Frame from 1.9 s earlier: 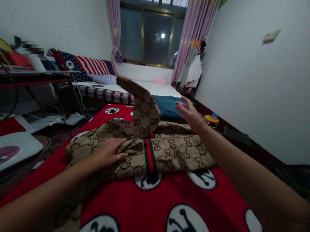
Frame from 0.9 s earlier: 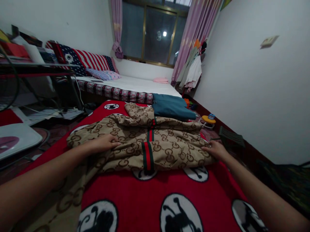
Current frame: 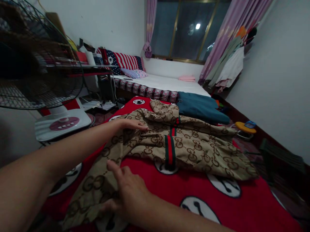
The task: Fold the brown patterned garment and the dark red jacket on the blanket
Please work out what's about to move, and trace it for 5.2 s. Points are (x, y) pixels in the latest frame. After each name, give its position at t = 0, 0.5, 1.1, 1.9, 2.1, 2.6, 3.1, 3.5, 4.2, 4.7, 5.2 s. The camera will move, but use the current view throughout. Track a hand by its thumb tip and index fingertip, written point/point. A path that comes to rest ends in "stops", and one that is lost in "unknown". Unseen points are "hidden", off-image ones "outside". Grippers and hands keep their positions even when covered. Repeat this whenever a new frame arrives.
brown patterned garment: (165, 139) (164, 137) (167, 136) (167, 138) (167, 137) (166, 137) (167, 136) (168, 135) (170, 138) (171, 138) (170, 143)
left hand: (148, 131)/(143, 134) (136, 114)/(138, 112) (154, 128)/(152, 128) (150, 125)/(150, 126) (150, 125)/(150, 125) (151, 126)/(151, 126) (151, 134)/(151, 125) (138, 135)/(144, 132) (124, 153)/(139, 145) (124, 143)/(134, 147) (165, 144)/(167, 137)
right hand: (102, 217)/(106, 168) (233, 135)/(235, 128) (205, 133)/(206, 130) (227, 143)/(219, 139) (224, 139)/(221, 135) (201, 126)/(196, 116) (207, 116)/(206, 115) (236, 142)/(232, 143) (248, 180)/(232, 161) (259, 180)/(244, 173) (236, 163)/(234, 152)

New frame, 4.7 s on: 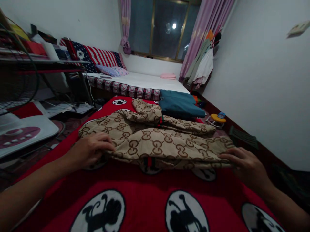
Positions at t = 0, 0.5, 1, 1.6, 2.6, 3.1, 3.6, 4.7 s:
brown patterned garment: (154, 137) (154, 142) (157, 144) (157, 145) (156, 147) (155, 149) (156, 149) (159, 149)
left hand: (102, 151)/(114, 153) (147, 145)/(150, 136) (154, 150)/(155, 142) (163, 154)/(163, 142) (133, 113)/(134, 112) (132, 126)/(135, 125) (138, 130)/(138, 135) (143, 108)/(140, 102)
right hand: (229, 162)/(218, 159) (212, 151)/(210, 142) (213, 151)/(216, 151) (171, 149)/(169, 140) (176, 146)/(174, 143) (196, 138)/(212, 134) (176, 122)/(178, 115) (159, 134)/(159, 131)

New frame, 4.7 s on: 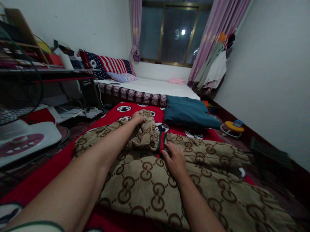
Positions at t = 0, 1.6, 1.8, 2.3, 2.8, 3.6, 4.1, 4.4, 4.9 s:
left hand: (146, 116)/(144, 110) (151, 135)/(144, 139) (152, 138)/(149, 139) (158, 140)/(156, 140) (125, 126)/(132, 124) (130, 117)/(133, 117) (149, 139)/(153, 136) (162, 164)/(170, 154) (159, 159)/(166, 160)

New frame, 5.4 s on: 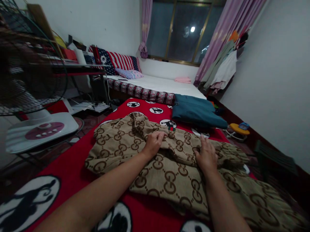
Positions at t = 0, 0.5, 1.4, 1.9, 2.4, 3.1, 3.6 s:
left hand: (164, 134)/(168, 137) (164, 135)/(169, 133) (140, 124)/(144, 117) (132, 121)/(132, 119) (146, 113)/(150, 108) (179, 140)/(179, 132) (175, 146)/(175, 147)
right hand: (197, 149)/(201, 136) (209, 137)/(212, 137) (176, 137)/(177, 132) (179, 138)/(184, 133) (180, 137)/(184, 133) (181, 139)/(183, 133) (188, 140)/(187, 133)

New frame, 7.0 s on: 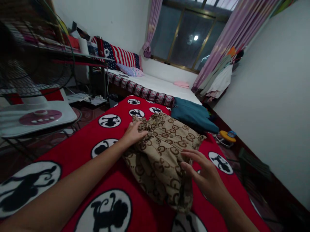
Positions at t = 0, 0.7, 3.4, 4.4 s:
brown patterned garment: (162, 151) (160, 150) (147, 100) (161, 133)
right hand: (183, 162)/(181, 155) (176, 204)/(177, 168) (165, 136)/(166, 128) (193, 148)/(200, 142)

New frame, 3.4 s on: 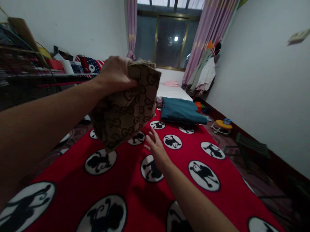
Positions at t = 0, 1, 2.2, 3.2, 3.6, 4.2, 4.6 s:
brown patterned garment: (126, 106) (150, 134) (160, 139) (162, 151) stops
left hand: (143, 82)/(134, 74) (182, 151)/(187, 138) (125, 142)/(129, 128) (151, 141)/(157, 141) (157, 143)/(155, 145) (166, 132)/(172, 131) (166, 134)/(173, 133)
right hand: (149, 135)/(153, 128) (181, 142)/(188, 135) (186, 145)/(191, 138) (168, 144)/(163, 140) (159, 146)/(159, 149) (160, 147)/(159, 150) (181, 130)/(178, 129)

